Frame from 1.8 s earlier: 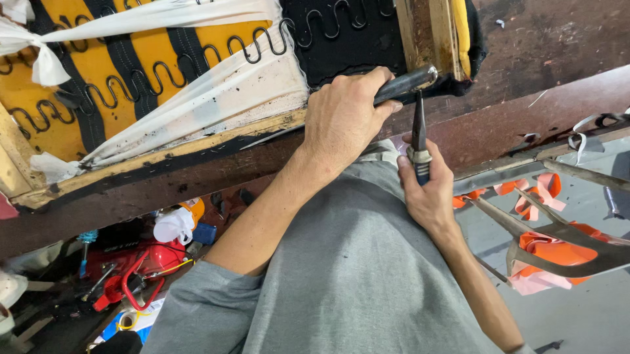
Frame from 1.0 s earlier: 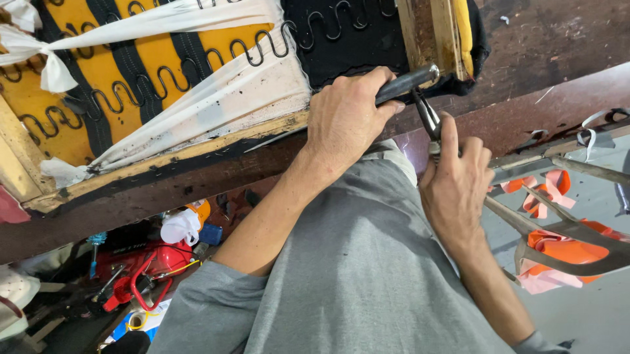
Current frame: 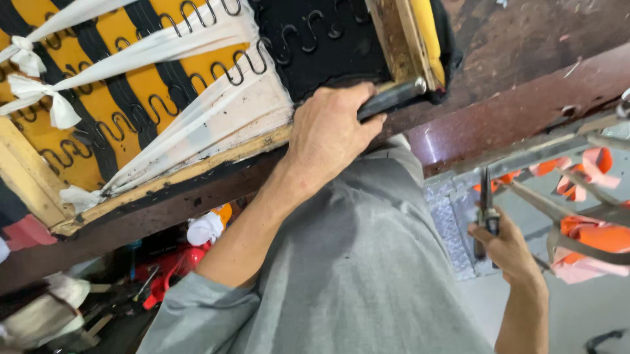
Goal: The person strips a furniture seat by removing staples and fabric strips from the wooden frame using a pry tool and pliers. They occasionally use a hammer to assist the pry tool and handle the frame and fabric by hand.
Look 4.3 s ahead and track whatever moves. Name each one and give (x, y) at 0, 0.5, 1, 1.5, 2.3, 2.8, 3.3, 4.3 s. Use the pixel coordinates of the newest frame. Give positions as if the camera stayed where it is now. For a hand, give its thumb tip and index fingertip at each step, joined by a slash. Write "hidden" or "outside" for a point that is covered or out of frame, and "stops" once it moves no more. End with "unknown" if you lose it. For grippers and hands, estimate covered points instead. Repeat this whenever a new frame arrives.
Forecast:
black-handled screwdriver pry tool: (354, 112) (346, 106) (341, 106) (330, 125) (320, 135) (329, 135) (349, 134) (261, 196)
long-nose pliers: (486, 214) (423, 161) (415, 152) (469, 213) (416, 149) (497, 201) (424, 196) (407, 140)
left hand: (385, 117)/(379, 95) (375, 104)/(371, 88) (373, 105)/(369, 92) (359, 124)/(354, 110) (356, 128)/(342, 110) (358, 136)/(357, 115) (370, 137)/(365, 122) (287, 199)/(278, 193)
right hand: (469, 225)/(474, 203) (414, 178)/(426, 137) (409, 172)/(394, 154) (449, 231)/(456, 207) (403, 168)/(416, 139) (482, 225)/(497, 192) (408, 217)/(413, 184) (421, 151)/(388, 119)

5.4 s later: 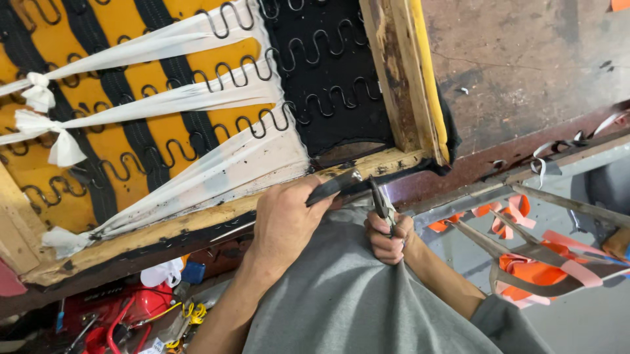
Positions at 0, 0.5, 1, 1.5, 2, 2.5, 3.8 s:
long-nose pliers: (386, 211) (461, 256) (377, 243) (365, 223) (370, 247) (452, 246) (480, 259)
left hand: (334, 192)/(326, 192) (331, 197)/(327, 181) (328, 204)/(329, 186) (329, 191)/(326, 175) (333, 192)/(325, 185) (337, 200)/(337, 188) (329, 200)/(319, 192)
right hand: (407, 231)/(391, 231) (446, 262)/(441, 243) (371, 270)/(367, 247) (355, 238)/(362, 215) (366, 243)/(366, 237) (438, 267)/(433, 238) (482, 244)/(472, 234)

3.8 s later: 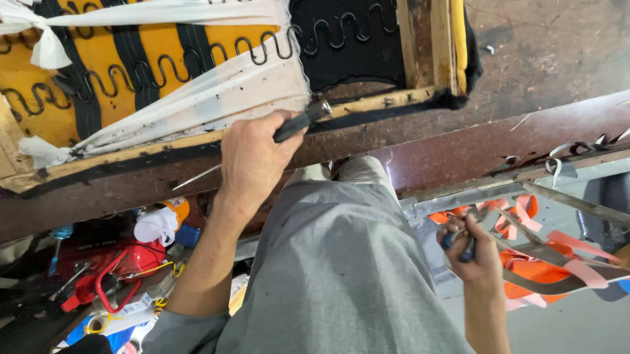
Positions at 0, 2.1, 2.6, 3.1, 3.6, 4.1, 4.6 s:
black-handled screwdriver pry tool: (270, 138) hidden (459, 215) (600, 154) (625, 158) (539, 222) (520, 244)
long-nose pliers: (463, 232) (481, 255) (555, 270) outside outside outside hidden
right hand: (465, 216)/(456, 206) (469, 258)/(469, 239) (558, 332)/(604, 328) unknown

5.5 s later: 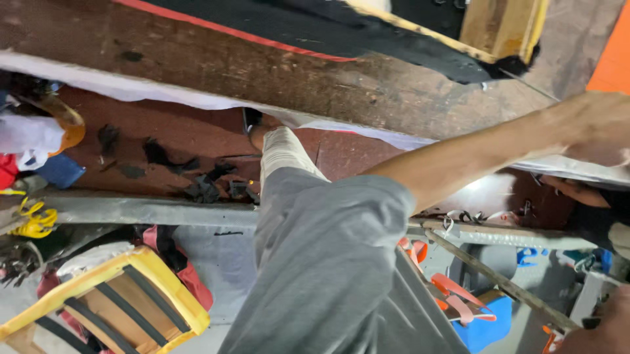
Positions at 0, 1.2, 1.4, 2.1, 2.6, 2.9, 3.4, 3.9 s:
black-handled screwdriver pry tool: (596, 122) (588, 164) (532, 40) outside (452, 5) (446, 5) (455, 0) (458, 2)
long-nose pliers: hidden (463, 104) (486, 127) (501, 82) (493, 86) (442, 152) (462, 155) (499, 83)
left hand: (618, 163)/(612, 149) (597, 183)/(596, 175) (561, 72)/(560, 52) (458, 9)/outside (466, 22)/(478, 11) (460, 25)/(476, 10) (467, 25)/(474, 13) (461, 22)/(466, 10)
right hand: (577, 286)/(614, 290) (445, 109)/(473, 90) (462, 133)/(479, 112) (514, 111)/(513, 66) (479, 103)/(484, 79) (437, 177)/(422, 155) (449, 171)/(454, 156) (503, 113)/(508, 76)

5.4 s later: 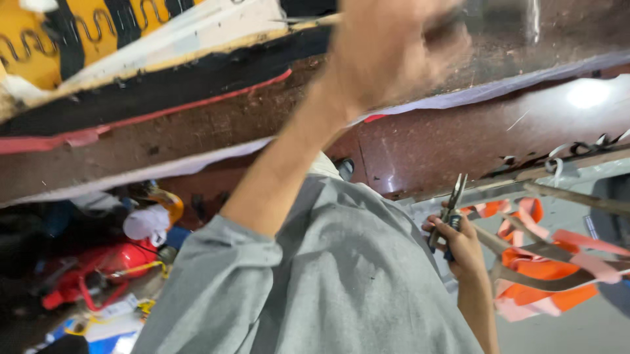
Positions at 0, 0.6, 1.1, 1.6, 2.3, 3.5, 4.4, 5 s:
black-handled screwdriver pry tool: hidden (457, 176) (455, 165) (430, 165) (421, 66) (372, 37) (496, 96) (507, 155)
long-nose pliers: (450, 216) (435, 260) (466, 278) (500, 335) (452, 210) (435, 103) (443, 243) (457, 244)
right hand: (437, 220)/(443, 203) (421, 260)/(433, 249) (434, 281)/(485, 273) (456, 305)/(539, 345) (431, 223)/(456, 197) (427, 101)/(450, 86) (432, 240)/(437, 235) (447, 242)/(455, 235)

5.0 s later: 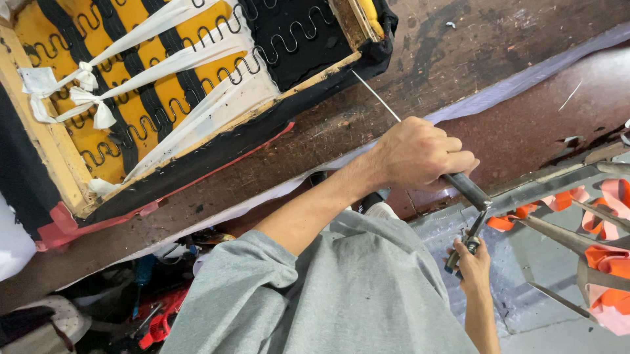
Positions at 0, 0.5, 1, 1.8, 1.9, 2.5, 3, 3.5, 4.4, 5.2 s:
black-handled screwdriver pry tool: (433, 155) (430, 152) (425, 174) (304, 68) (304, 68) (302, 70) (286, 70) (252, 140) (248, 141) (261, 133)
long-nose pliers: (469, 243) (475, 216) (500, 232) (384, 113) (382, 112) (371, 103) (460, 168) (467, 223) (315, 148) (331, 196)
left hand: (463, 177)/(457, 167) (452, 172)/(446, 164) (431, 185)/(427, 183) (336, 60)/(331, 58) (339, 59)/(330, 57) (337, 64)/(327, 61) (316, 57)/(305, 56) (273, 119)/(267, 112) (268, 122)/(266, 117) (271, 126)/(270, 109)
right hand: (456, 242)/(465, 233) (444, 224)/(509, 218) (476, 237)/(502, 206) (377, 136)/(374, 108) (375, 136)/(373, 110) (360, 113)/(361, 102) (457, 190)/(445, 168) (455, 229)/(454, 222) (306, 165)/(302, 147) (314, 207)/(327, 179)

